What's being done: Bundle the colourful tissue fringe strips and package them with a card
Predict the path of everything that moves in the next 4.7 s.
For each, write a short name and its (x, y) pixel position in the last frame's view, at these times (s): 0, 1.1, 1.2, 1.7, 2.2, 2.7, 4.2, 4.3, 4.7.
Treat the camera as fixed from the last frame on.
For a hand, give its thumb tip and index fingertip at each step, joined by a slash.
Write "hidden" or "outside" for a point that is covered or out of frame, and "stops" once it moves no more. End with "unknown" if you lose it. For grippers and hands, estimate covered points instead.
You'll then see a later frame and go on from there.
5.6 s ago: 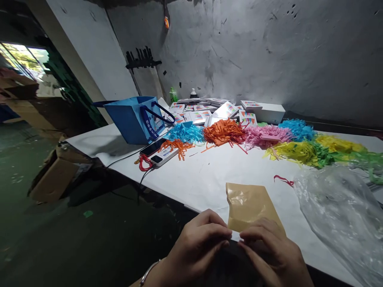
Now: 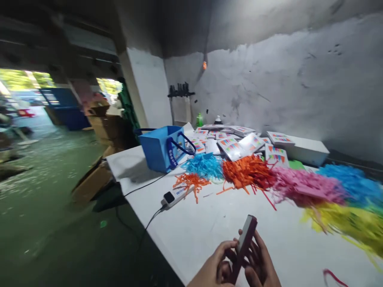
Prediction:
smartphone with red lanyard: (243, 247) outside outside outside outside outside outside outside (268, 270)
left hand: outside/(240, 249) outside/(269, 261) outside/(271, 260) outside/(277, 262) outside/(278, 264) outside/(283, 265) outside/(280, 265) outside/(277, 262) (260, 278)/(269, 249)
right hand: (243, 265)/(252, 231) (293, 275)/(264, 258) (300, 277)/(268, 260) (305, 282)/(274, 266) (304, 282)/(274, 268) (308, 281)/(273, 265) unknown

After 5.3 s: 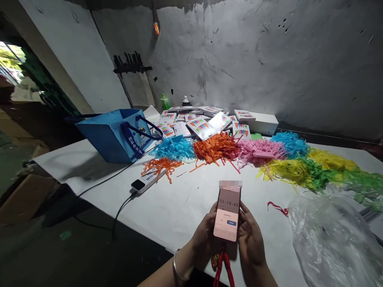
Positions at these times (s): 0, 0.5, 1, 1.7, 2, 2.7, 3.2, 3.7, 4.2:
right hand: (246, 213)/(240, 201) (239, 219)/(239, 199) (230, 232)/(236, 201) (230, 236)/(236, 201) stops

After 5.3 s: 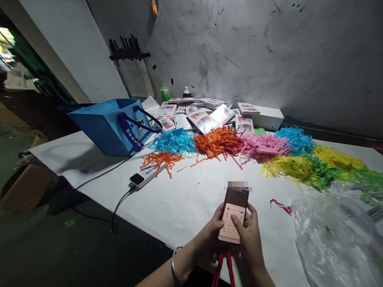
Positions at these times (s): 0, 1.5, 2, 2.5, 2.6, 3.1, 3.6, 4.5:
smartphone with red lanyard: (233, 215) (236, 222) (236, 223) (231, 216) (232, 216) (232, 216) (231, 215) (228, 215)
left hand: (226, 224)/(231, 204) (228, 223)/(240, 208) (229, 224)/(239, 210) (225, 216)/(232, 203) (225, 217)/(232, 204) (225, 216)/(234, 204) (223, 215)/(232, 203) (220, 214)/(227, 201)
right hand: (234, 212)/(243, 203) (249, 210)/(244, 212) (248, 211)/(242, 211) (234, 220)/(237, 204) (236, 217)/(238, 205) (237, 213)/(237, 204) (235, 218)/(237, 203) (229, 230)/(236, 201)

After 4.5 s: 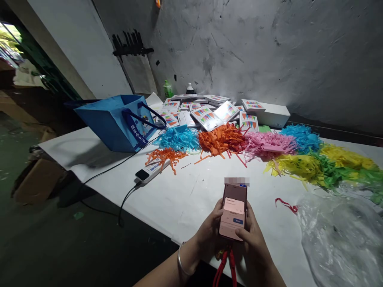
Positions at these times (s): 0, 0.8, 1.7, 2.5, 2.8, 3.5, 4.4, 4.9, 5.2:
left hand: (225, 211)/(232, 198) (228, 212)/(237, 201) (230, 215)/(240, 203) (232, 220)/(240, 205) (231, 215)/(239, 203) stops
right hand: (235, 228)/(241, 199) (244, 211)/(242, 200) (250, 208)/(244, 206) (247, 208)/(243, 204) (250, 208)/(243, 205) (243, 213)/(244, 203) stops

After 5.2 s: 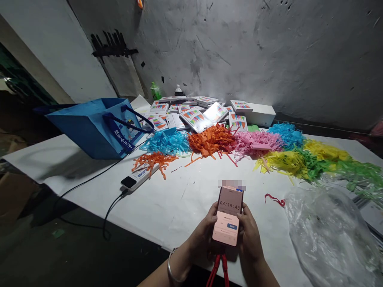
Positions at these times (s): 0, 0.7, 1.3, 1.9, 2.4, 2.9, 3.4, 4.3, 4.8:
left hand: (219, 216)/(226, 202) (221, 219)/(228, 203) (221, 218)/(228, 203) (221, 217)/(228, 204) (216, 212)/(224, 200) (214, 211)/(222, 199) (214, 211)/(222, 199) (214, 210)/(220, 199) (215, 214)/(223, 202)
right hand: (235, 212)/(234, 203) (230, 214)/(233, 203) (232, 213)/(234, 202) (232, 214)/(233, 203) (233, 217)/(231, 198) (232, 234)/(229, 198) (228, 232)/(230, 199) (226, 219)/(230, 197) (233, 213)/(231, 201)

